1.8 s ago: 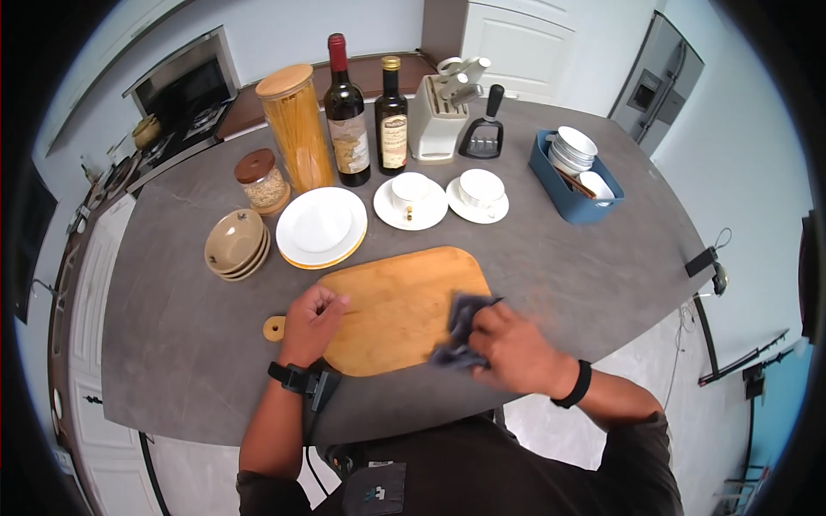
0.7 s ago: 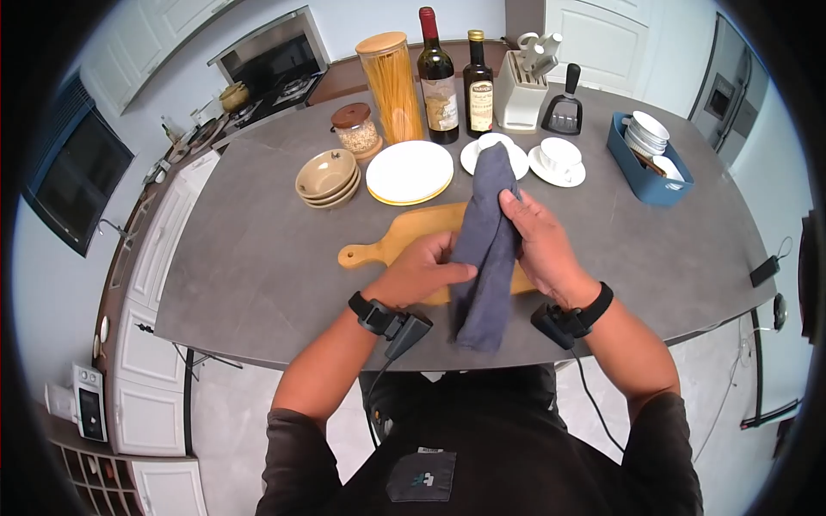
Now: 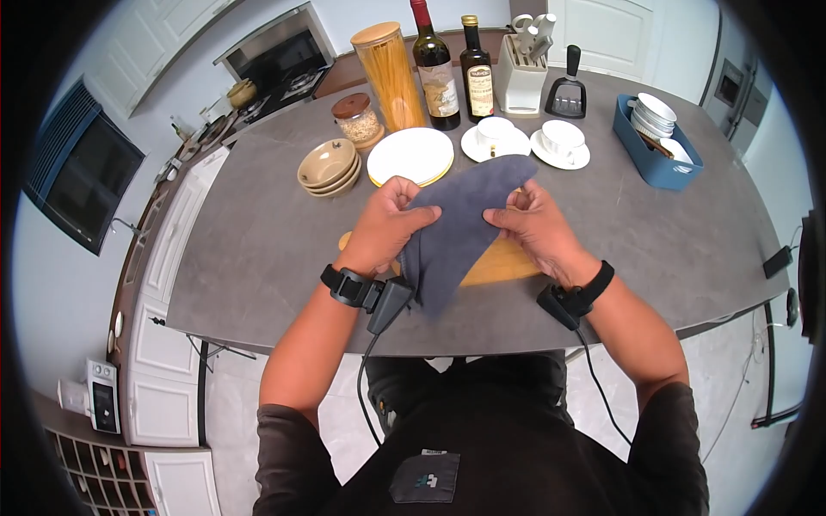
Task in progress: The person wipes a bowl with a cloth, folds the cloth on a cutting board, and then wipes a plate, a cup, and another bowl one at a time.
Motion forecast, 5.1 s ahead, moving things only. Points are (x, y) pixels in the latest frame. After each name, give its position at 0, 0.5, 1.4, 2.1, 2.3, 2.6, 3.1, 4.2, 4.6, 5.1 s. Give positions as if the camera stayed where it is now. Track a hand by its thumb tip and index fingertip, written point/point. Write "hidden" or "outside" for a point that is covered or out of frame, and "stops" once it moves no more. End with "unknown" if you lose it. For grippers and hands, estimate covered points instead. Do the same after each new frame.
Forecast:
dark blue-gray cloth: (460, 230) (458, 247) (440, 257) (464, 257) (465, 257) (468, 257) (466, 256) (464, 253) (460, 255) (459, 258)
left hand: (436, 212)/(427, 199) (412, 227)/(405, 207) (383, 257)/(377, 250) (371, 233)/(361, 221) (392, 241)/(383, 229) (395, 243)/(388, 229) (387, 243)/(380, 235) (380, 257)/(370, 251) (376, 246)/(367, 241) (373, 249)/(377, 241)
right hand: (485, 214)/(494, 191) (513, 222)/(521, 182) (514, 222)/(518, 219) (559, 258)/(567, 235) (537, 229)/(540, 210) (532, 228)/(529, 210) (540, 230)/(536, 215) (511, 212)/(512, 200) (511, 215)/(512, 202) (517, 224)/(519, 211)

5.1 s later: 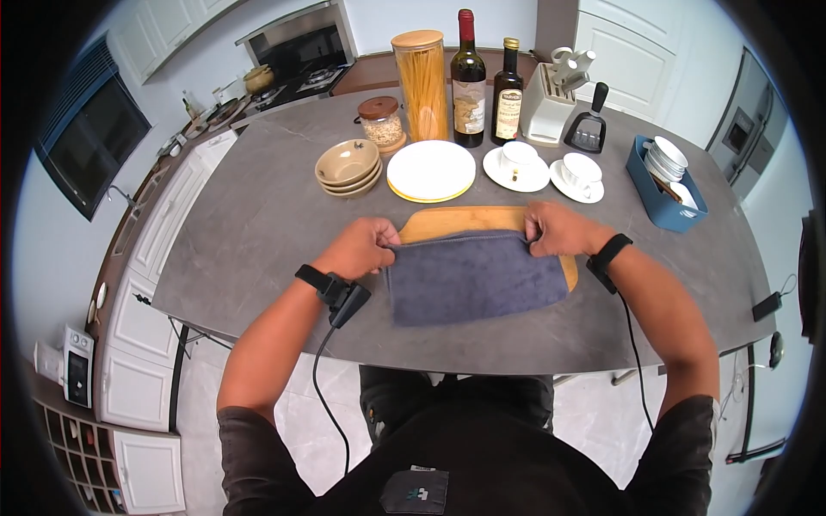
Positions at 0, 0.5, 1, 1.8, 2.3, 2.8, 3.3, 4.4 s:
dark blue-gray cloth: (475, 277) (472, 276) (470, 275) (465, 277) (465, 280) (474, 235) (483, 259) (490, 230)
left hand: (391, 258)/(395, 250) (394, 247)/(391, 248) (392, 249)/(384, 249) (384, 250)/(376, 251) (382, 247)/(375, 248) (377, 218)/(367, 217) (370, 215)/(366, 201) (401, 193)/(406, 189)
right hand: (535, 251)/(538, 238) (536, 253)/(544, 243) (530, 238)/(545, 236) (526, 256)/(533, 249) (538, 278)/(544, 270) (561, 220)/(582, 220) (584, 235)/(605, 229) (571, 203)/(572, 201)

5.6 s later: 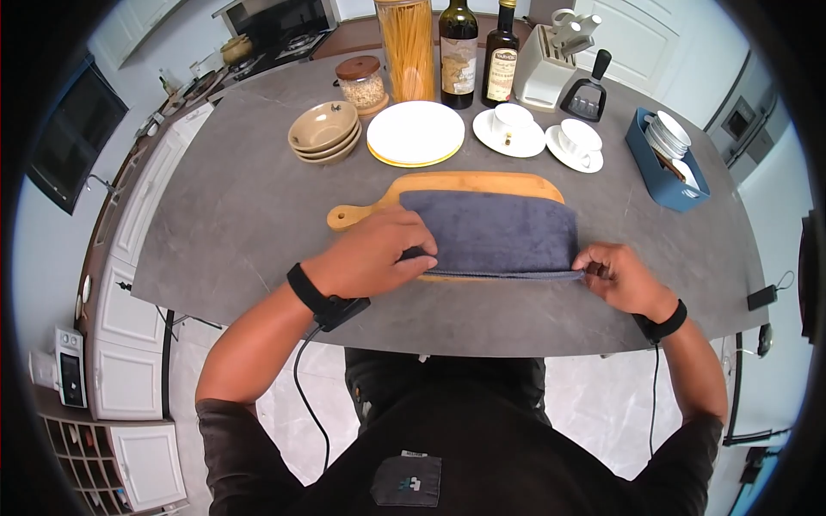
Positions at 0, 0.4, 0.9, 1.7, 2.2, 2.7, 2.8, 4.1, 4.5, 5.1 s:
dark blue-gray cloth: (488, 235) (492, 235) (486, 234) (485, 240) (486, 238) (486, 238) (486, 239) (479, 188) (481, 221) (483, 241)
left hand: (426, 267)/(424, 255) (468, 241)/(464, 236) (441, 262)/(433, 250) (404, 231)/(390, 214) (419, 213)/(407, 199) (421, 207)/(405, 194) (420, 211)/(404, 199) (381, 203)/(374, 193) (383, 261)/(388, 249) (370, 268)/(374, 258)
right hand: (588, 279)/(583, 270) (565, 241)/(570, 242) (531, 262)/(535, 256) (576, 224)/(584, 213) (575, 220)/(568, 204) (571, 213)/(565, 207) (571, 208)/(567, 206) (581, 214)/(578, 201) (582, 258)/(578, 248) (599, 274)/(596, 264)

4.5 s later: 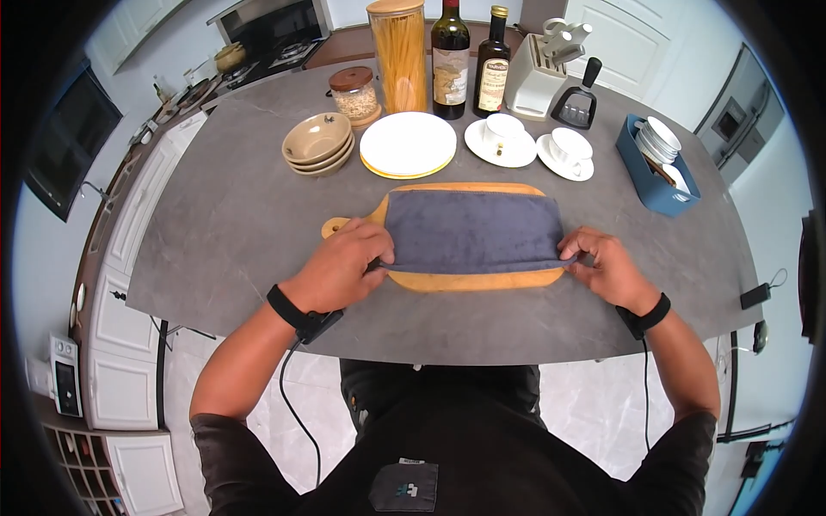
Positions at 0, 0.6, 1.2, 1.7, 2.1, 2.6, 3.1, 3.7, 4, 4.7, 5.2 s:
dark blue-gray cloth: (474, 232) (475, 253) (471, 227) stops
left hand: (377, 273)/(382, 261) (365, 281)/(368, 271) (394, 184)/(388, 178) (401, 232)/(390, 194) (400, 264)/(395, 241) (395, 262)/(396, 249) (392, 258)/(394, 248) (392, 254)/(395, 249) stops
right hand: (573, 267)/(569, 257) (590, 282)/(587, 272) (554, 197)/(553, 194) (549, 243)/(559, 213) (552, 267)/(548, 244) (559, 254)/(554, 249) (569, 244)/(559, 237) (563, 243)/(556, 240) (563, 235)/(556, 230) (566, 196)/(560, 183) (563, 259)/(560, 251)

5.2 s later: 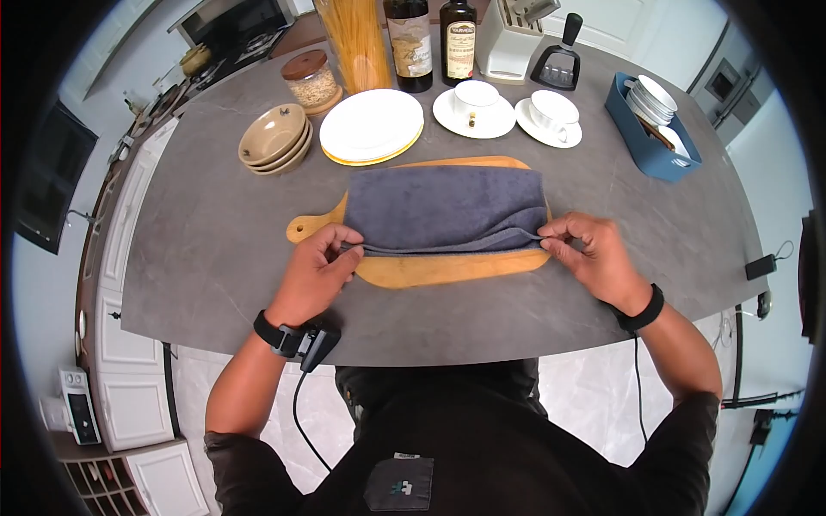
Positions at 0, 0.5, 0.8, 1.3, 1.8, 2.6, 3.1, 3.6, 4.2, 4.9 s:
dark blue-gray cloth: (447, 209) (447, 210) (446, 213) (446, 217) (447, 217) (447, 219) (448, 218) (433, 214) (434, 189) (445, 225)
left hand: (361, 252)/(360, 244) (357, 256)/(358, 244) (355, 264)/(356, 244) (355, 266)/(356, 251) (356, 266)/(356, 252) (355, 265)/(357, 251) (329, 239)/(332, 231) (292, 204)/(298, 199) (297, 173)/(305, 167) (348, 282)/(352, 271)
right hand: (550, 244)/(546, 234) (552, 263)/(546, 245) (555, 267)/(549, 252) (551, 265)/(553, 251) (560, 258)/(555, 251) (562, 272)/(556, 260) (582, 230)/(577, 220) (589, 208)/(581, 204) (575, 172)/(570, 167) (569, 260)/(564, 251)

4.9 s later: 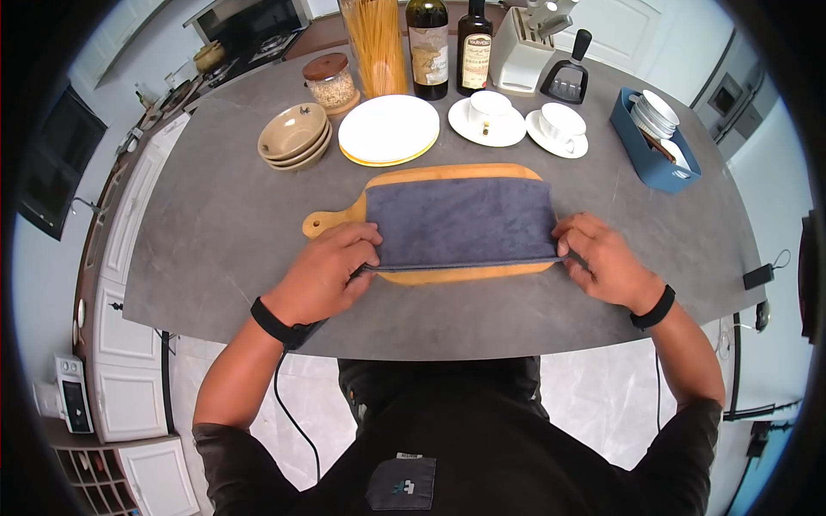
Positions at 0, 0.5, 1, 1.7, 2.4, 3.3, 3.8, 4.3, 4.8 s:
dark blue-gray cloth: (461, 224) (462, 229) (462, 229) (462, 229) (462, 229) (462, 229) (461, 230) (455, 229) (409, 225)
left hand: (365, 276)/(370, 264) (447, 200)/(442, 198) (403, 194)/(401, 195) (404, 168)/(405, 180) (451, 151)/(451, 167) (372, 219)/(383, 226) (379, 255)/(359, 253) (385, 267)/(361, 255) (386, 268)/(364, 257)
right hand: (576, 262)/(572, 252) (497, 224)/(483, 218) (530, 195)/(524, 190) (508, 169)/(502, 167) (464, 169)/(463, 173) (549, 212)/(540, 206) (548, 238)/(563, 226) (541, 217)/(547, 206) (382, 240)/(396, 222)

